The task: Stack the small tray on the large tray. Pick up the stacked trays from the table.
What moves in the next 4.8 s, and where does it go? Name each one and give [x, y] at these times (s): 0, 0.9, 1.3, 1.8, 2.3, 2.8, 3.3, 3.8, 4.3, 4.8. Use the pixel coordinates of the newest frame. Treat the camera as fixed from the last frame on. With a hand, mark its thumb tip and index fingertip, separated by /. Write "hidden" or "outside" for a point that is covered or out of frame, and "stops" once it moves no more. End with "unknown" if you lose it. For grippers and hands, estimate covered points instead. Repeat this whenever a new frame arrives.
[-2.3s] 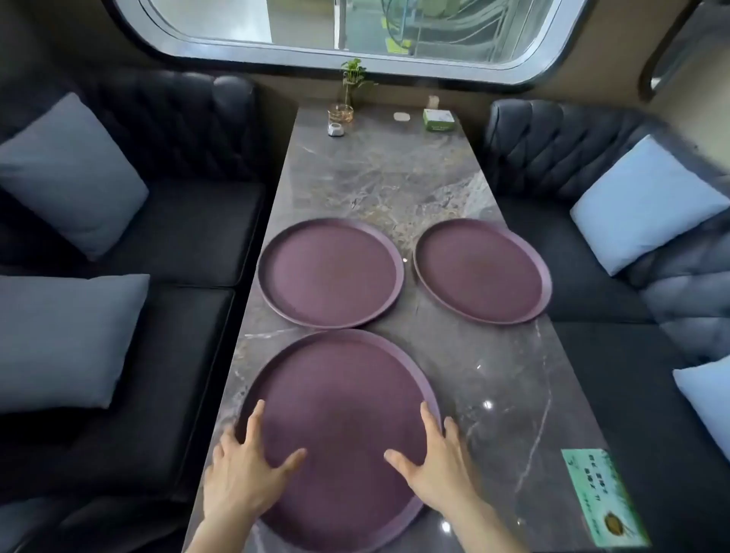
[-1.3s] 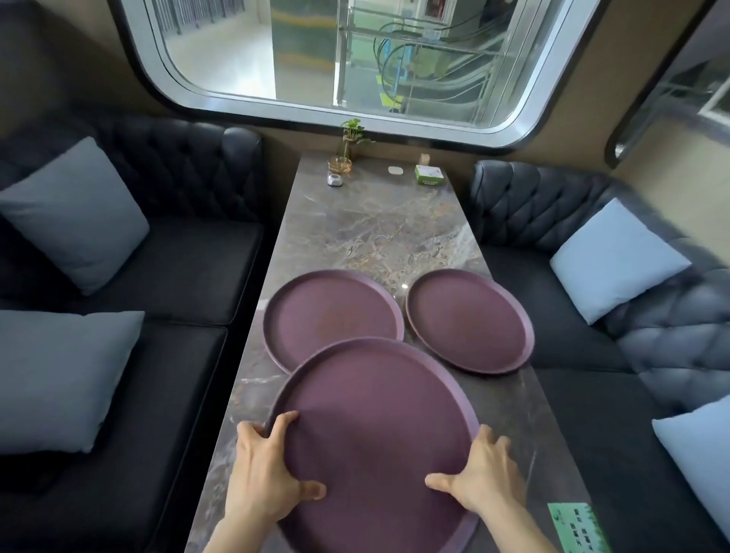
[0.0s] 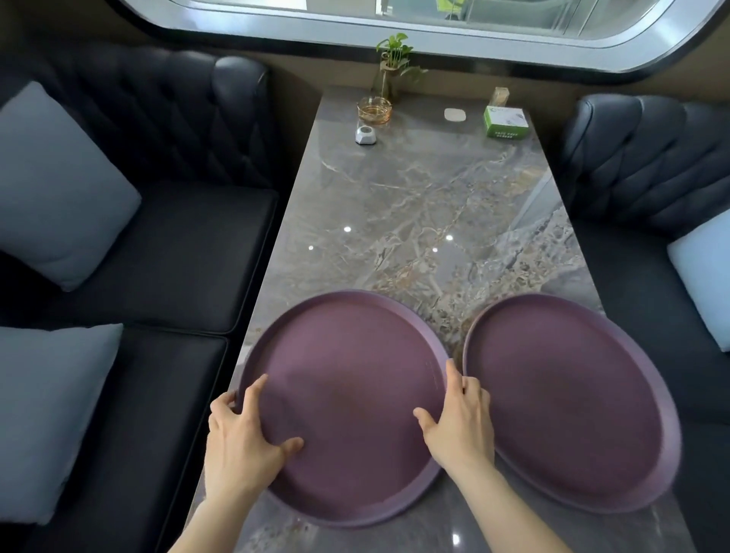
round purple tray: [346, 406] [330, 427] [460, 390] [565, 391] [584, 390] [580, 403] [511, 471] [500, 479] stops
left hand: [306, 441]/[264, 375] [287, 456]/[213, 379] [409, 403]/[335, 319] [521, 398]/[448, 329] [544, 400]/[476, 330] [509, 388]/[469, 346] [404, 419]/[393, 435] [390, 416]/[386, 410] [399, 401]/[394, 405] [399, 413]/[388, 412]
right hand: [417, 405]/[455, 358] [406, 430]/[461, 395] [549, 389]/[601, 380] [660, 394]/[676, 382] [659, 397]/[696, 391] [673, 411]/[693, 405] [610, 449]/[609, 435] [603, 444]/[602, 431] [609, 433]/[606, 437] [599, 432]/[603, 438]

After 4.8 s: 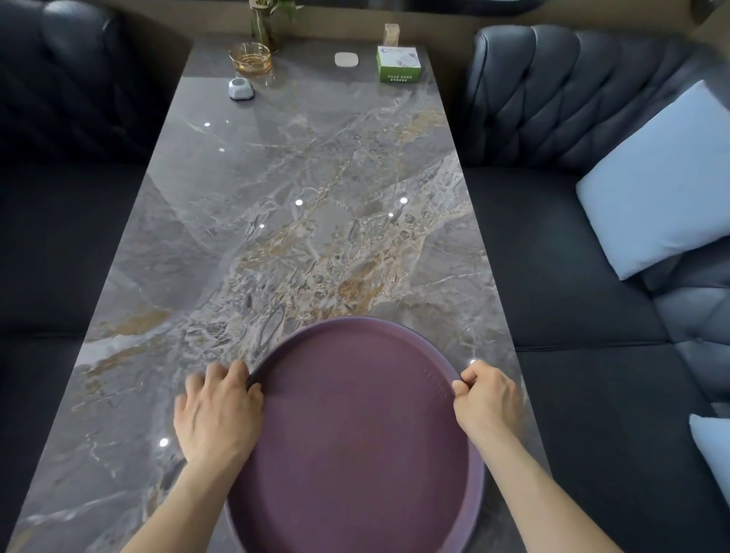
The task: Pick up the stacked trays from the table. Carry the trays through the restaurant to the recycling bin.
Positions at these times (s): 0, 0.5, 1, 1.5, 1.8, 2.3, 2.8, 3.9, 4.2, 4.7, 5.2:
round purple tray: [355, 445] [355, 440] [360, 375] [287, 375] hidden hidden hidden hidden hidden hidden hidden
left hand: [254, 391]/[243, 391] [277, 393]/[236, 409] [241, 324]/[197, 336] outside unknown
right hand: [462, 377]/[466, 382] [447, 410]/[478, 428] [477, 310]/[497, 302] [648, 239]/[693, 141] unknown

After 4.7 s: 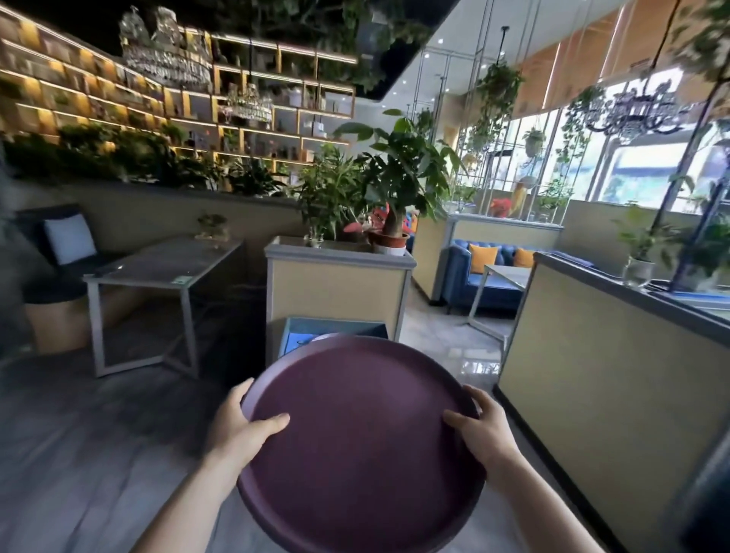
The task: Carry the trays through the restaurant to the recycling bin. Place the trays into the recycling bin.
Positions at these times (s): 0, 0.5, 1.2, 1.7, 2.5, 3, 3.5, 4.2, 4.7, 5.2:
round purple tray: [362, 447] [349, 373] [338, 309] [335, 302] [343, 338] [342, 347] stops
left hand: [290, 417]/[259, 378] [303, 349]/[276, 328] [306, 292]/[286, 281] [308, 290]/[295, 281] [322, 332]/[301, 333] [319, 346]/[300, 344] [322, 351]/[302, 347] [323, 351]/[303, 345] [322, 352]/[303, 346] [345, 357]/[332, 339]
right hand: [441, 417]/[455, 389] [404, 355]/[412, 338] [376, 298]/[383, 288] [368, 295]/[374, 289] [375, 331]/[376, 330] [370, 340]/[380, 338] [369, 344]/[380, 343] [367, 344]/[379, 341] [364, 348]/[376, 340] [353, 354]/[364, 340]

